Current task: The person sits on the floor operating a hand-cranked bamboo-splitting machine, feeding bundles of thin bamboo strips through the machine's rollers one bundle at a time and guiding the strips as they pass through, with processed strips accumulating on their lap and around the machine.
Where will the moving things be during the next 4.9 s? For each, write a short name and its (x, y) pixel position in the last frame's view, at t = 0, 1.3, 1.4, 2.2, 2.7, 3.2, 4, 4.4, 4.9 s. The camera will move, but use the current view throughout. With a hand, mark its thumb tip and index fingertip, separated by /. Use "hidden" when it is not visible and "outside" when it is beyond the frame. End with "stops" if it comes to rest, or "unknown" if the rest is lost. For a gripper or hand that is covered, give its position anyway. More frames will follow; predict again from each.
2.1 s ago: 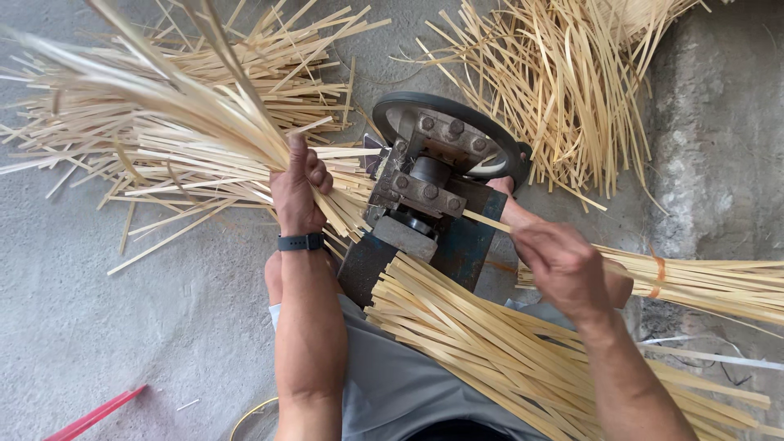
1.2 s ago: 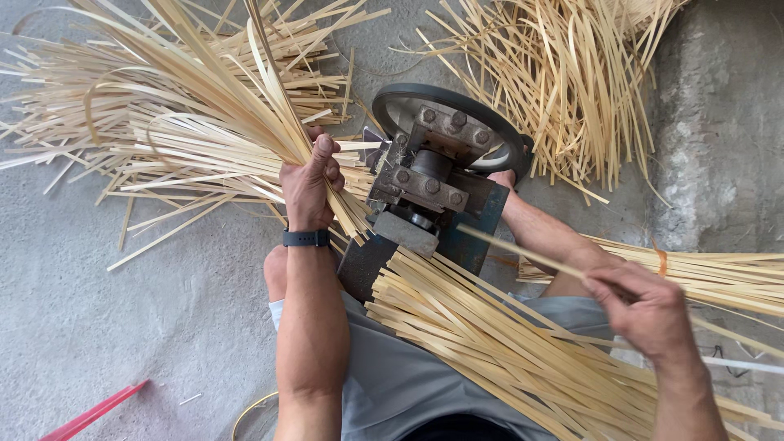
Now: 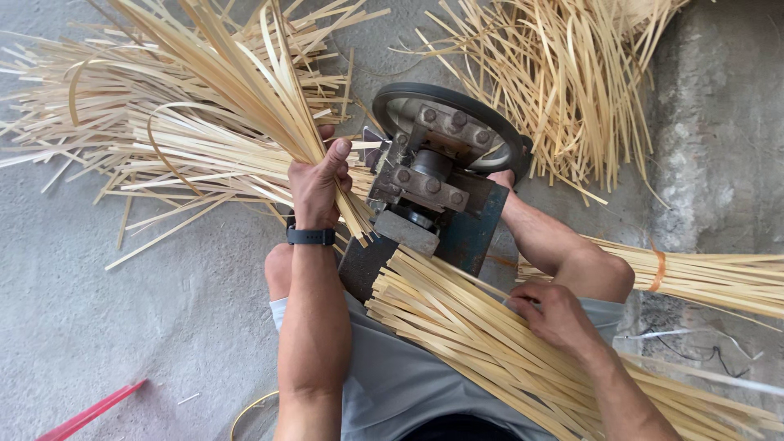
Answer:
bunch of thin curling bamboo strips: (263, 98) (261, 95) (232, 98) (258, 100) (261, 102) (226, 115) (245, 103) (210, 123) (249, 105)
single flat bamboo strip: hidden (574, 310) (598, 294) (540, 226) hidden hidden hidden hidden hidden
single flat bamboo strip: hidden hidden hidden hidden (553, 316) (566, 237) hidden hidden hidden
single flat bamboo strip: hidden hidden hidden hidden hidden hidden (563, 317) (606, 254) (570, 229)
left hand: (346, 142)/(330, 130) (329, 131)/(333, 133) (305, 130)/(314, 133) (343, 140)/(329, 129) (335, 133)/(338, 137) (294, 128)/(298, 135) (311, 130)/(318, 137) (276, 133)/(291, 134) (329, 138)/(319, 130)
right hand: (512, 302)/(510, 294) (538, 301)/(537, 295) (575, 287)/(577, 279) (492, 298)/(496, 284) (522, 312)/(523, 300) (548, 237)/(545, 226) (533, 306)/(534, 299) (588, 253)/(597, 247) (492, 300)/(494, 289)

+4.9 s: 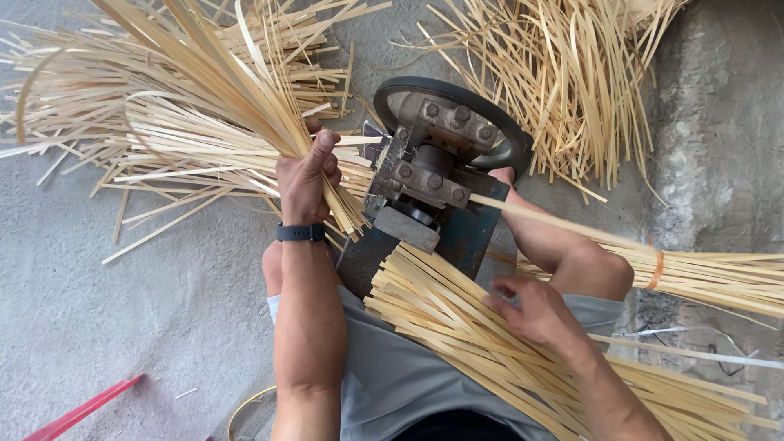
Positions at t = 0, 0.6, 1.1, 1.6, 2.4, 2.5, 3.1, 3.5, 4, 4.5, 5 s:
bunch of thin curling bamboo strips: (247, 98) (252, 97) (262, 92) (265, 97) (176, 133) (171, 142) (122, 215) (131, 216) (144, 213) (137, 210) (139, 191)
single flat bamboo strip: hidden (606, 260) (515, 221) (338, 137) hidden hidden hidden hidden hidden hidden hidden
pair of thin split bamboo strips: hidden hidden hidden hidden hidden hidden hidden hidden (235, 105) (216, 96) (181, 153)
left hand: (328, 132)/(318, 124) (333, 135)/(320, 126) (344, 133)/(332, 124) (340, 128)/(339, 123) (257, 147)/(262, 142) (251, 155)/(259, 149) (208, 195)/(217, 199) (234, 190)/(235, 188) (230, 191)/(234, 192) (233, 190)/(237, 188) (247, 187)/(247, 174)
right hand: (490, 297)/(493, 286) (582, 260)/(584, 250) (523, 230)/(525, 217) (500, 280)/(501, 268) (492, 296)/(491, 284) (465, 304)/(461, 294) (343, 170)/(347, 137) (355, 146)/(363, 148) (271, 149)/(276, 148) (264, 139)/(265, 142) (251, 187)/(256, 187)

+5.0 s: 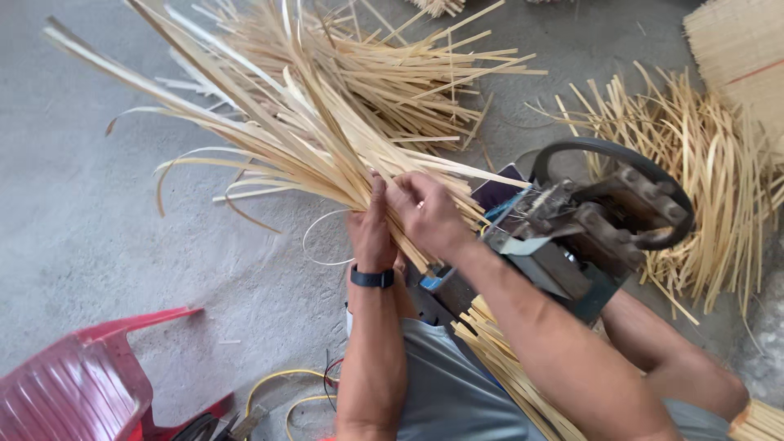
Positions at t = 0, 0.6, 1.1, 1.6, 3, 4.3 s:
bunch of thin curling bamboo strips: (306, 153) (739, 56) (770, 164) (711, 196) stops
loose bundle of flat bamboo strips: (514, 374) (514, 374) (514, 374) (517, 420) (548, 391) (604, 425)
single flat bamboo strip: hidden hidden hidden hidden (631, 388) (659, 358)
left hand: (376, 182)/(377, 171) (727, 148)/(694, 135) (423, 360)/(435, 317) (437, 378)/(435, 353) (445, 333)/(478, 331) (423, 160)/(420, 152)
right hand: (391, 184)/(390, 185) (729, 184)/(718, 148) (770, 231)/outside (530, 348)/(538, 321) (539, 349)/(545, 350) (597, 329)/(604, 321)

